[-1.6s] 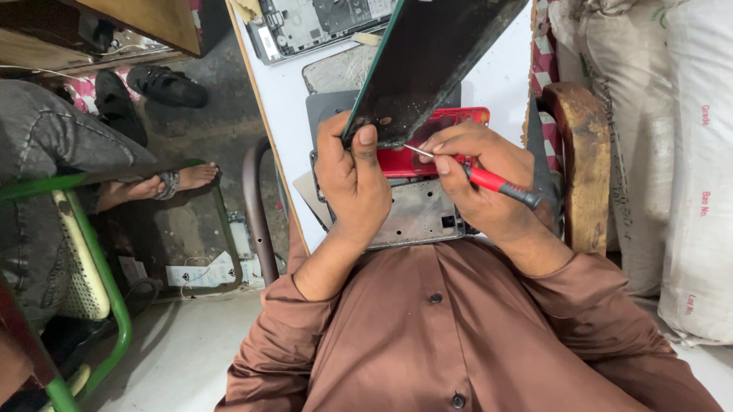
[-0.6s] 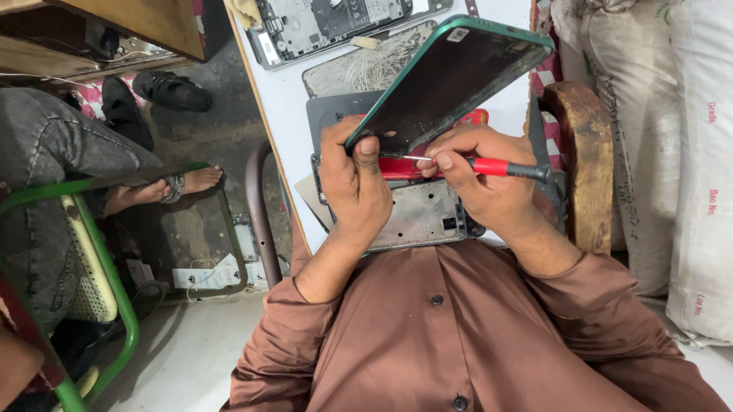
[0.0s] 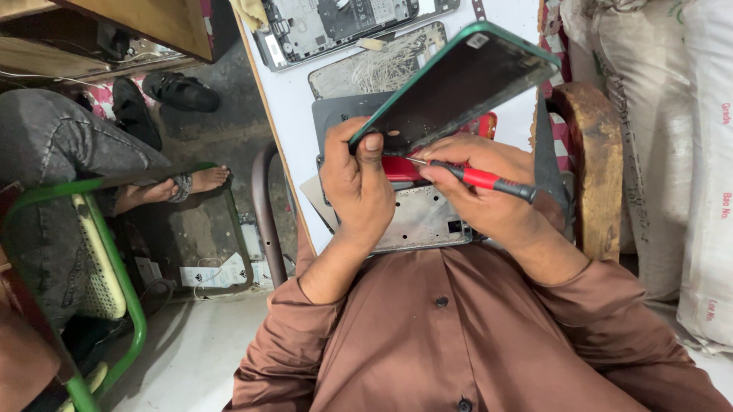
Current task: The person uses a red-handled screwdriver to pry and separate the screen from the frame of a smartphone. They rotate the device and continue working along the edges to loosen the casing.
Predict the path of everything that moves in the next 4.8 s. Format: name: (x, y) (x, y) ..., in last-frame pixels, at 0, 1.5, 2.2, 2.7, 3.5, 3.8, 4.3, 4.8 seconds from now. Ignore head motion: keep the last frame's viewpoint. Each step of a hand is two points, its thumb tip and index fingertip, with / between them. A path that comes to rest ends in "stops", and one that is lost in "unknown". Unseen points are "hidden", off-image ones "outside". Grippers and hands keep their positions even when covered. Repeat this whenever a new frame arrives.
teal-framed smartphone: (449, 88) (420, 70) (433, 77) (437, 83) (435, 93) (418, 86) (413, 81) (431, 105)
red-handled screwdriver: (473, 176) (474, 186) (481, 178) (477, 181) (471, 185) (467, 191) (465, 198) (471, 192)
left hand: (374, 136)/(375, 126) (361, 137)/(362, 124) (365, 139)/(361, 125) (368, 140)/(367, 127) (366, 145)/(364, 131) (358, 143)/(360, 131) (351, 143)/(355, 134) (359, 150)/(361, 136)
right hand: (421, 168)/(434, 159) (428, 176)/(428, 160) (437, 169)/(432, 159) (430, 177)/(427, 163) (421, 193)/(421, 166) (417, 200)/(418, 171) (412, 206)/(414, 171) (420, 202)/(420, 169)

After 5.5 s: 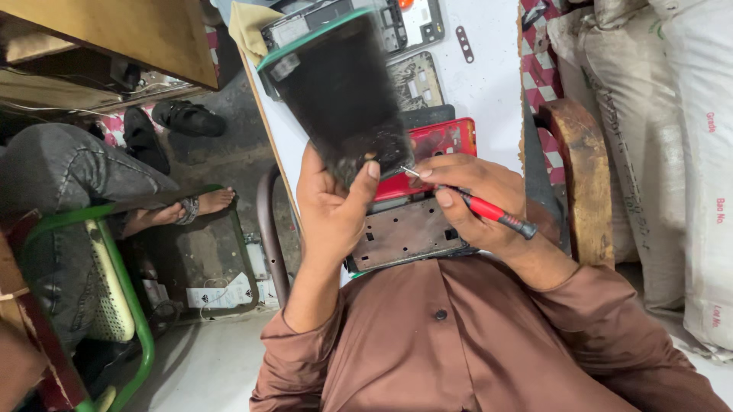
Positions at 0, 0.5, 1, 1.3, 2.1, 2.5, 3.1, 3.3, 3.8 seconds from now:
teal-framed smartphone: (341, 97) (327, 162) (322, 161) (336, 171) (344, 162) (367, 156) (363, 133) (364, 130) (379, 133)
red-handled screwdriver: (474, 204) (458, 203) (447, 199) (454, 193) (462, 187) (462, 186) (458, 188) (457, 185) (464, 184)
left hand: (370, 167)/(348, 129) (371, 164)/(380, 127) (365, 156)/(372, 121) (373, 156)/(381, 125) (381, 155)/(383, 124) (391, 157)/(392, 132) (388, 151)/(391, 129) (388, 148)/(392, 128) (391, 151)/(394, 137)
right hand: (439, 188)/(430, 174) (424, 186)/(424, 167) (416, 183)/(413, 168) (420, 176)/(418, 158) (425, 167)/(426, 156) (424, 166)/(424, 160) (423, 168)/(418, 161) (415, 167)/(417, 167) (424, 158)/(422, 162)

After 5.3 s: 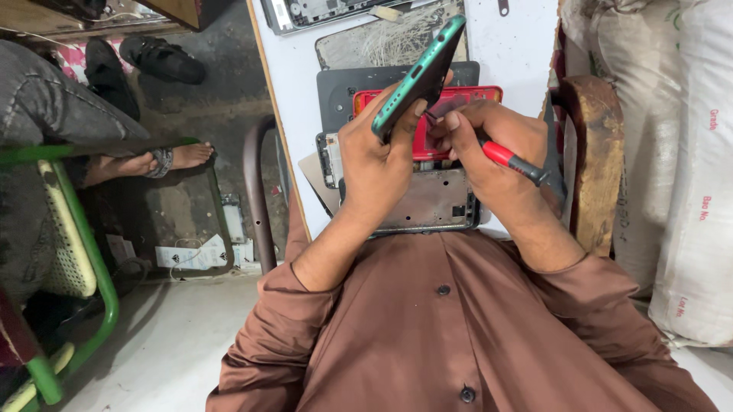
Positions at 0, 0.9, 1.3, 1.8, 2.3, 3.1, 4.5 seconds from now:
teal-framed smartphone: (420, 80) (421, 88) (420, 85) (413, 93) (424, 92) (428, 100) (437, 91)
right hand: (449, 112)/(447, 124) (461, 114)/(454, 123) (447, 122)/(447, 128) (461, 116)/(454, 126) (442, 131)/(444, 138) (455, 125)/(444, 132) (456, 127)/(444, 131)

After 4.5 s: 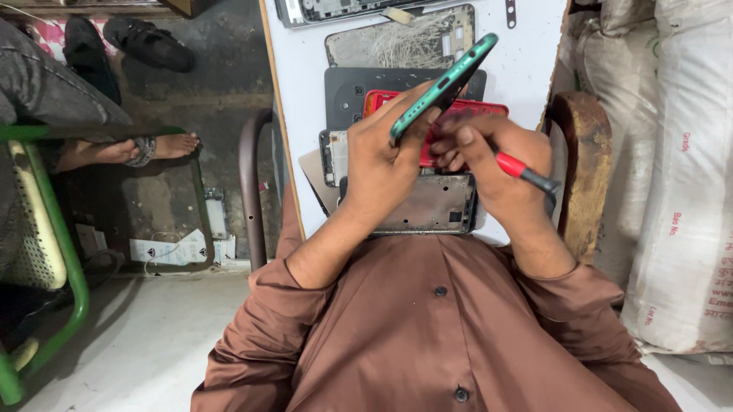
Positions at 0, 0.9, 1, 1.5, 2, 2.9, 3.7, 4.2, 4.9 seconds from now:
teal-framed smartphone: (444, 89) (432, 91) (433, 91) (435, 88) (432, 93) (432, 87) (426, 86) (424, 91) (419, 93)
right hand: (461, 126)/(447, 130) (455, 139)/(457, 125) (456, 140)/(458, 126) (451, 139)/(454, 128) (448, 143)/(454, 132) (444, 144)/(451, 132) (452, 139)/(454, 126) stops

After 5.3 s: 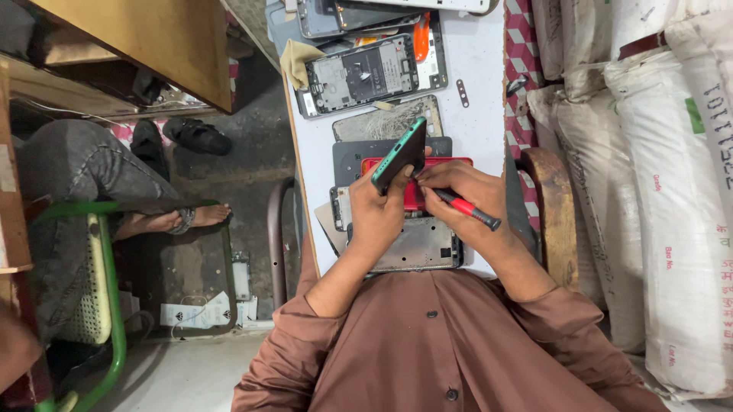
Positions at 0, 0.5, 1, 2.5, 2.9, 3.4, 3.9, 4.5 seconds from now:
teal-framed smartphone: (401, 154) (398, 160) (411, 173) (407, 163) (401, 164) (371, 148) (375, 142) (378, 148)
red-handled screwdriver: (456, 203) (465, 199) (464, 198) (458, 196) (467, 200) (458, 209) (442, 209) (442, 214)
left hand: (410, 166)/(414, 149) (410, 171)/(416, 150) (400, 180)/(421, 149) (403, 174)/(411, 148) (410, 170)/(412, 150) (399, 162)/(410, 148) stops
right hand: (424, 189)/(429, 183) (433, 186)/(436, 177) (431, 187)/(432, 178) (424, 188)/(426, 179) (430, 193)/(430, 184) (435, 190)/(425, 179) (415, 200)/(418, 194) (416, 215)/(418, 210)

